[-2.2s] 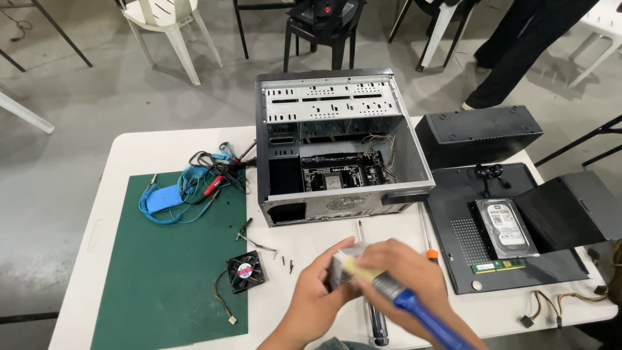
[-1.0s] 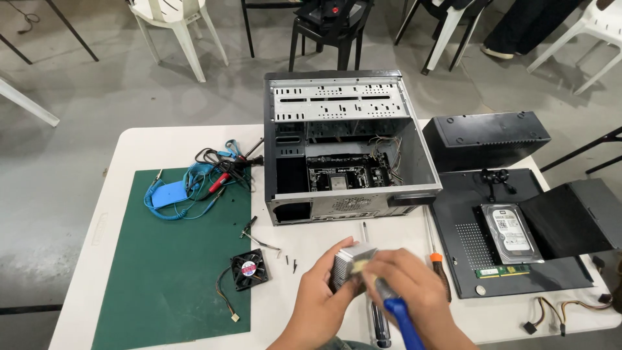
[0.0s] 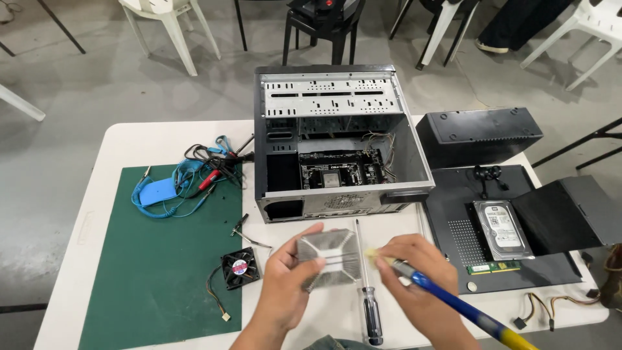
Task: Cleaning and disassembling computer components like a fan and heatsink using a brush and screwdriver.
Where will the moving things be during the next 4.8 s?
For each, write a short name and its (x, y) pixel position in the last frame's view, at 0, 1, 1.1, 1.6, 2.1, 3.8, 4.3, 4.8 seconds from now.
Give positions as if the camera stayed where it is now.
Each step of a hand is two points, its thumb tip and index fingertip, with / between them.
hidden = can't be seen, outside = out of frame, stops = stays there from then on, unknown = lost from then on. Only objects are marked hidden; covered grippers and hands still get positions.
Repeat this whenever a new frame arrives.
blue and yellow paintbrush: (442, 295) (402, 308) (411, 307) (374, 328) (378, 316) hidden hidden hidden
aluminium heatsink: (328, 259) (341, 263) (340, 263) (335, 264) (334, 265) (316, 272) stops
left hand: (327, 267)/(322, 228) (324, 250)/(334, 233) (322, 249)/(335, 236) (317, 236)/(340, 239) (318, 233)/(341, 241) (291, 276)/(288, 257) (263, 287)/(237, 242) (263, 240)/(251, 245)
right hand: (374, 261)/(375, 260) (355, 287)/(353, 280) (356, 290)/(351, 282) (343, 305)/(332, 302) (347, 293)/(337, 290) unknown

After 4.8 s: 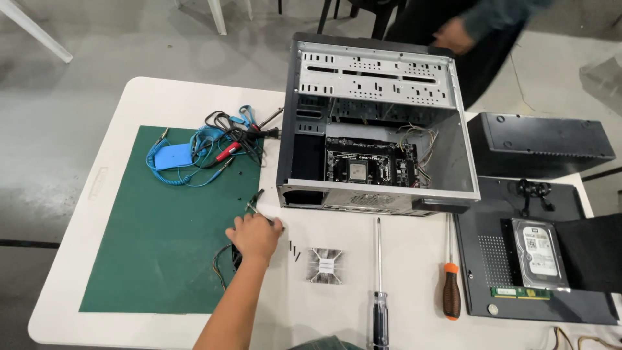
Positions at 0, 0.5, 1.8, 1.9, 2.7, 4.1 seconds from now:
blue and yellow paintbrush: hidden (488, 321) (400, 274) (392, 274) (357, 260) (384, 292)
black cooling fan: (239, 257) (239, 257) (239, 257) (239, 257) (239, 257) (304, 289)
metal heatsink retaining clip: (259, 212) (255, 219) (349, 271) (347, 270) (327, 268) hidden
left hand: (274, 222)/(260, 225) (272, 241)/(265, 243) (324, 285)/(336, 274) (322, 282)/(329, 261) (310, 264)/(306, 262) (293, 284)/(336, 284)
right hand: outside/(464, 324) (444, 308)/(430, 302) (369, 278)/(364, 267) (367, 274)/(367, 263) (354, 269)/(358, 276) (350, 301)/(349, 273)

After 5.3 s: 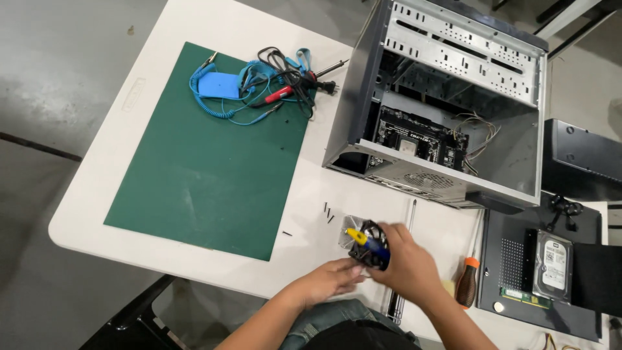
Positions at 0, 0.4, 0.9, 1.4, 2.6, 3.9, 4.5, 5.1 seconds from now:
blue and yellow paintbrush: (381, 253) (370, 237) (368, 246) (381, 260) (396, 266) (397, 220) (409, 217) (409, 217)
aluminium heatsink: (352, 233) (352, 233) (355, 240) (360, 250) (363, 244) (246, 250) (280, 246) (342, 240)
black cooling fan: (370, 244) (361, 233) (361, 240) (372, 248) (381, 252) (249, 241) (281, 238) (347, 236)
small black screw: (330, 219) (330, 219) (330, 219) (330, 219) (330, 219) (330, 219) (342, 216) (345, 269)
left hand: (356, 270)/(361, 264) (335, 269)/(338, 253) (336, 239)/(340, 230) (370, 248)/(372, 230) (375, 258)/(375, 233) (239, 248)/(245, 238) (271, 244)/(273, 233) (341, 242)/(340, 234)
right hand: (367, 271)/(378, 226) (364, 258)/(366, 216) (367, 264)/(364, 220) (391, 272)/(374, 219) (395, 284)/(389, 222) (369, 218)/(370, 201) (347, 218)/(346, 219) (348, 277)/(348, 274)

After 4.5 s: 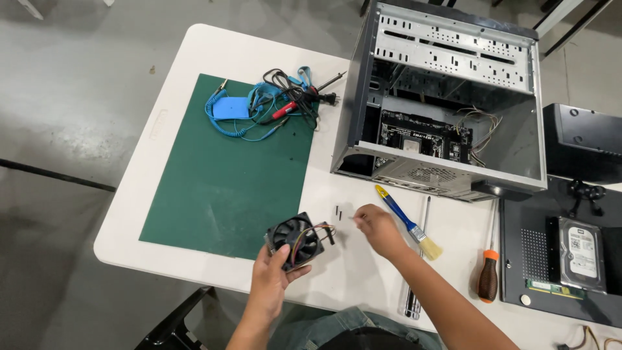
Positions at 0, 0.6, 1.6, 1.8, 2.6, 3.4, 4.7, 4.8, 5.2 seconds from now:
aluminium heatsink: (294, 249) (352, 239) (378, 226) (398, 220) (449, 243) (456, 253) (452, 245) (448, 245) (446, 244)
black cooling fan: (294, 241) (355, 233) (382, 222) (402, 216) (456, 238) (464, 248) (460, 239) (456, 239) (454, 239)
clear-handled screwdriver: (418, 264) (418, 264) (483, 281) (601, 307) (610, 315) outside outside (615, 231) (611, 242)
small black screw: (352, 218) (353, 261) hidden hidden hidden hidden hidden hidden hidden
left hand: (285, 247)/(287, 237) (348, 239)/(348, 232) (378, 220)/(373, 216) (400, 215)/(393, 210) (453, 236)/(444, 234) (461, 241)/(458, 256) (463, 231)/(448, 240) (460, 230)/(446, 241) (457, 232)/(442, 242)
right hand: (356, 219)/(356, 221) (353, 267)/(352, 263) (497, 320)/(509, 307) outside outside outside outside outside outside

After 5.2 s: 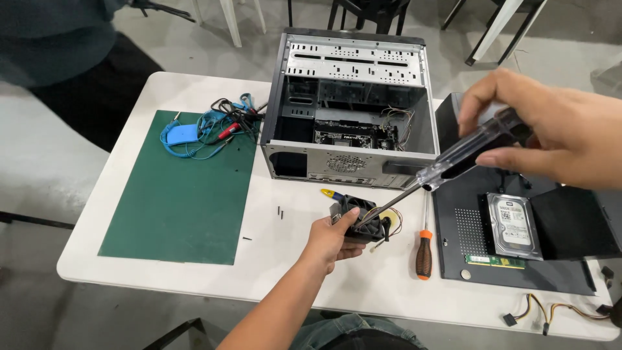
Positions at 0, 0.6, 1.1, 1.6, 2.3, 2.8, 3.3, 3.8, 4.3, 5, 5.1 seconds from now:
aluminium heatsink: (354, 223) (353, 225) (352, 226) (348, 232) (351, 243) (320, 237) (304, 216) (306, 216) (305, 206) (358, 288) (362, 293)
black cooling fan: (360, 218) (359, 220) (360, 221) (356, 228) (361, 239) (334, 244) (317, 229) (318, 230) (320, 218) (368, 294) (369, 300)
clear-handled screwdriver: (424, 182) (430, 190) (420, 197) (419, 199) (419, 219) (396, 288) (384, 293) (382, 296) (401, 306) (427, 249) (423, 250)
left hand: (357, 210)/(354, 223) (355, 211)/(353, 224) (354, 213)/(351, 224) (351, 220)/(348, 230) (353, 229)/(351, 239) (333, 233)/(319, 244) (318, 217)/(306, 226) (320, 218)/(307, 223) (316, 210)/(305, 214) (354, 268)/(356, 246) (354, 275)/(361, 253)
right hand: (480, 160)/(467, 121) (484, 166)/(470, 129) (461, 164)/(473, 158) (466, 182)/(459, 157) (460, 207)/(465, 187) (445, 302)/(426, 280) (388, 317)/(413, 295) (389, 324)/(408, 307) (413, 313)/(419, 340) (397, 302)/(386, 263) (398, 312)/(383, 270)

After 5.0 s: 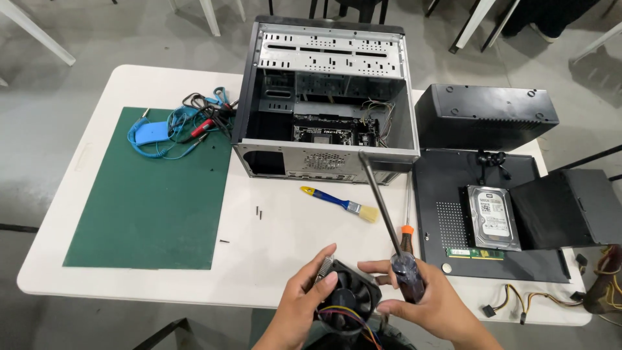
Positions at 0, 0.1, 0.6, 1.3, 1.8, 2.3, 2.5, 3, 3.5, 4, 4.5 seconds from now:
aluminium heatsink: (337, 290) (340, 296) (347, 293) (341, 293) (308, 275) (286, 270) (275, 270) (248, 265) (219, 265) (243, 259) (260, 251)
black cooling fan: (347, 296) (348, 303) (357, 308) (352, 305) (314, 285) (290, 272) (278, 268) (249, 261) (219, 259) (255, 254) (272, 246)
clear-handled screwdriver: (400, 258) (395, 258) (415, 259) (405, 251) (363, 213) (329, 202) (321, 230) (327, 242) (134, 196) stops
left hand: (332, 270)/(336, 245) (332, 278)/(340, 253) (347, 285)/(343, 254) (341, 283)/(340, 263) (306, 261)/(308, 245) (278, 248)/(283, 246) (263, 245)/(271, 245) (236, 246)/(240, 253) (192, 244)/(215, 232) (219, 233)/(245, 227) (238, 227)/(260, 218)
right hand: (376, 305)/(366, 263) (377, 316)/(363, 270) (387, 303)/(403, 295) (379, 296)/(392, 289) (343, 271)/(361, 265) (333, 251)/(343, 250) (339, 261)/(353, 261) (333, 251)/(340, 235) (218, 296)/(219, 217) (250, 286)/(241, 226) (265, 279)/(257, 223)

